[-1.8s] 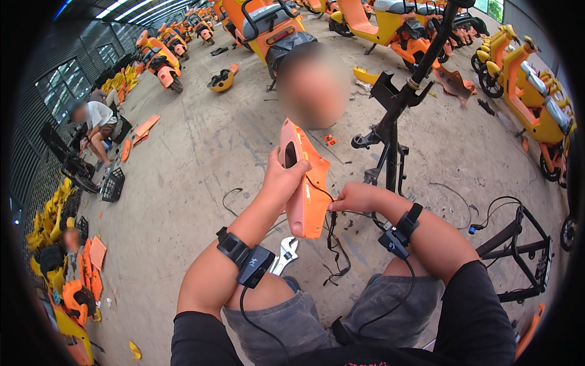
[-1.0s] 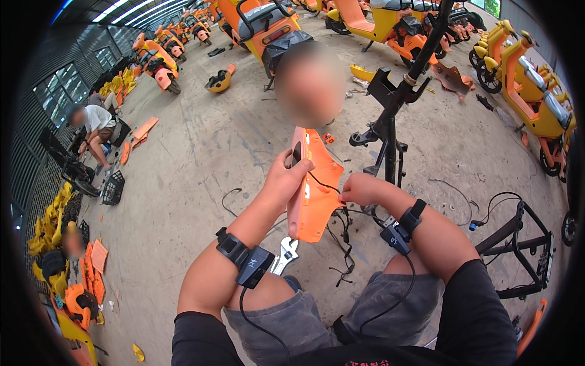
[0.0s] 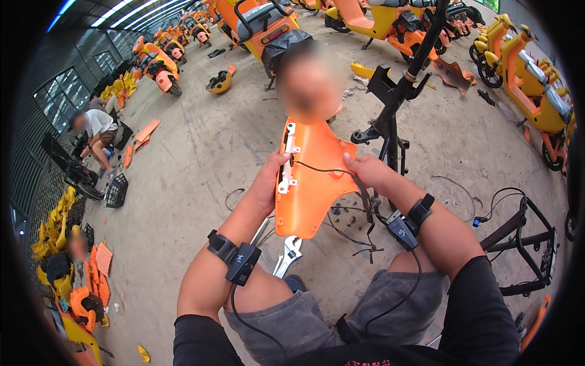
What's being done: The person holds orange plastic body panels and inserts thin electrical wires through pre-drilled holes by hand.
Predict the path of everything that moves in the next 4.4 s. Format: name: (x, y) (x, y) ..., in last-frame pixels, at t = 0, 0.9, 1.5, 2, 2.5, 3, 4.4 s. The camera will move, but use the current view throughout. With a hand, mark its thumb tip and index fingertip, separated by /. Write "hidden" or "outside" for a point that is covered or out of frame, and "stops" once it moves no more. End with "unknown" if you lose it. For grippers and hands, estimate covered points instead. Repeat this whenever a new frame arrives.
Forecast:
orange plastic body panel: (314, 176) (260, 162) (229, 162) (244, 183) (251, 179) (252, 180) (286, 197)
thin black wire harness: (363, 190) (324, 169) (256, 150) (280, 176) (280, 172) (282, 176) (307, 207)
left hand: (288, 156)/(301, 149) (234, 135)/(241, 132) (208, 149)/(212, 147) (226, 165)/(222, 173) (233, 160)/(222, 169) (235, 161)/(224, 169) (287, 187)/(273, 163)
right hand: (343, 156)/(341, 173) (370, 130)/(363, 144) (357, 133)/(352, 144) (361, 148)/(361, 151) (362, 159)/(355, 156) (358, 162)/(350, 160) (338, 166)/(340, 166)

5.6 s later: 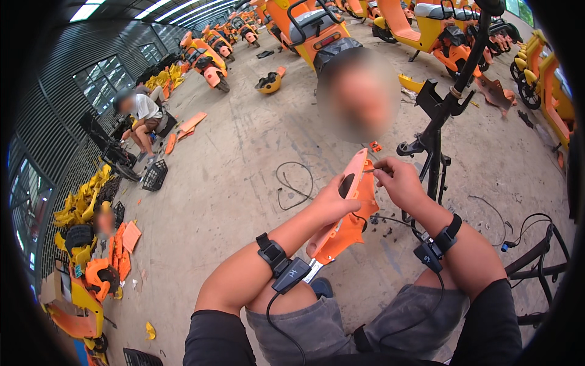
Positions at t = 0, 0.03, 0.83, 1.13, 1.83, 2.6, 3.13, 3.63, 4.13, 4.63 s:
orange plastic body panel: (352, 206) (353, 205) (356, 208) (356, 209) (357, 210) (359, 210) (358, 210) (352, 218) stops
thin black wire harness: (364, 222) (365, 222) (372, 221) (372, 223) (372, 225) (373, 226) (375, 224) (372, 237) stops
left hand: (355, 204)/(344, 176) (357, 205)/(345, 176) (360, 200)/(349, 177) (359, 203)/(348, 177) (362, 206)/(354, 178) (363, 208)/(359, 178) (361, 207)/(357, 176) (356, 209)/(357, 184) stops
right hand: (376, 173)/(376, 169) (378, 172)/(378, 168) (381, 167)/(382, 170) (378, 168)/(381, 172) (378, 163)/(383, 181) (374, 169)/(381, 184) (371, 172)/(380, 177) (373, 183)/(374, 178) (373, 171)/(377, 166) (374, 172)/(375, 162)

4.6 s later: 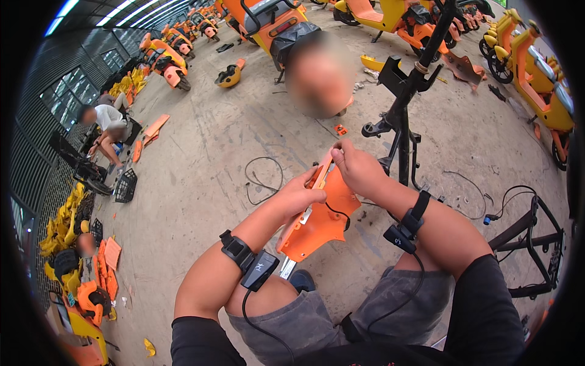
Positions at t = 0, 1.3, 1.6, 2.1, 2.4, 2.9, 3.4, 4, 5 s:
right hand: (338, 157)/(338, 147) (339, 166)/(339, 154) (337, 165)/(342, 159) (339, 166)/(342, 159) (340, 168)/(344, 161) (338, 170)/(348, 161) (340, 165)/(347, 161) (340, 163)/(346, 161) (347, 160)/(352, 159)

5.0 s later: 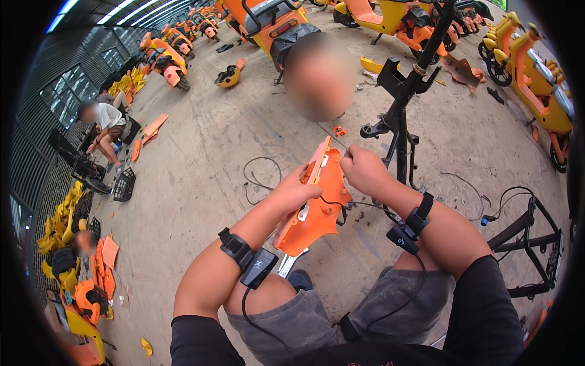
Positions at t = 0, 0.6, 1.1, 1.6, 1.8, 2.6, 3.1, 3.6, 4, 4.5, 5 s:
orange plastic body panel: (318, 199) (321, 195) (324, 192) (326, 195) (326, 196) (327, 192) (326, 197) (325, 192) (323, 186) stops
thin black wire harness: (344, 211) (351, 203) (338, 193) (328, 195) (327, 194) (336, 198) (341, 201) (337, 194) (333, 193) (329, 191) (324, 190)
left hand: (319, 192)/(314, 166) (316, 189)/(313, 164) (313, 187)/(311, 164) (322, 195)/(323, 161) (326, 201)/(321, 158) (331, 201)/(304, 161) (321, 197)/(309, 167) (323, 192)/(300, 154) (317, 190)/(301, 153) (311, 191)/(300, 151) (309, 191)/(300, 146)
right hand: (345, 160)/(350, 160) (339, 166)/(342, 169) (334, 166)/(330, 172) (326, 172)/(321, 181) (327, 171)/(321, 180) (332, 183)/(324, 183) (337, 169)/(334, 175) (338, 165)/(335, 173) (338, 169)/(335, 175) (333, 169)/(328, 176) (337, 167)/(330, 171)

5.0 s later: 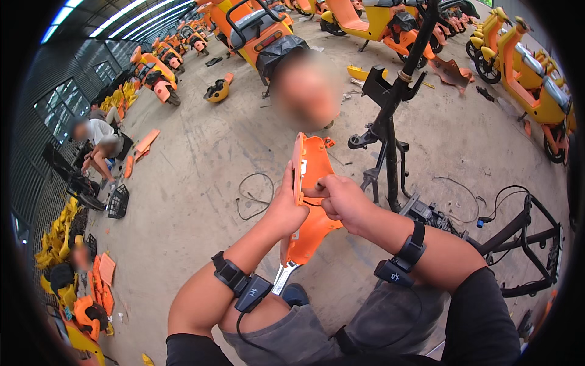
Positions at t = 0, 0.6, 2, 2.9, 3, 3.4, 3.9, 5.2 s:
orange plastic body panel: (311, 200) (316, 194) (325, 187) (317, 191) (317, 192) (314, 193) (286, 202) (304, 201)
thin black wire harness: (314, 205) hidden hidden (335, 211) (335, 211) (336, 213) (316, 220) (328, 220)
left hand: (299, 207)/(287, 162) (310, 205)/(294, 157) (314, 214)/(311, 161) (307, 211)/(298, 161) (307, 211)/(298, 161) (302, 206)/(292, 161) (285, 196)/(266, 170) (293, 202)/(283, 167)
right hand: (325, 182)/(318, 187) (331, 174)/(325, 182) (333, 179)/(325, 187) (336, 175)/(331, 183) (335, 176)/(330, 184) (323, 178)/(319, 188) (348, 256)/(352, 254) (351, 228)/(343, 226)

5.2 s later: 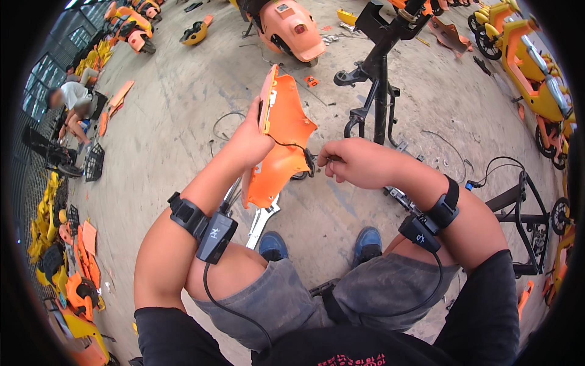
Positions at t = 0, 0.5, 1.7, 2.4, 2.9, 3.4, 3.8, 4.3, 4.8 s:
orange plastic body panel: (281, 137) (301, 126) (295, 125) (295, 119) (295, 123) (289, 125) (299, 126) (298, 128) (300, 136)
thin black wire harness: (308, 160) (302, 134) hidden hidden hidden hidden hidden hidden hidden
left hand: (268, 138)/(258, 99) (282, 137)/(281, 86) (285, 136)/(274, 89) (285, 129)/(271, 89) (286, 137)/(276, 93) (278, 138)/(278, 92) (284, 139)/(283, 93) (284, 141)/(285, 97) (286, 144)/(288, 99)
right hand: (335, 170)/(325, 168) (312, 119)/(304, 119) (289, 121)/(282, 129) (287, 123)/(280, 116) (284, 116)/(285, 124) (283, 117)/(279, 120) (286, 112)/(283, 119) (284, 117)/(284, 129) (298, 125)/(295, 128)

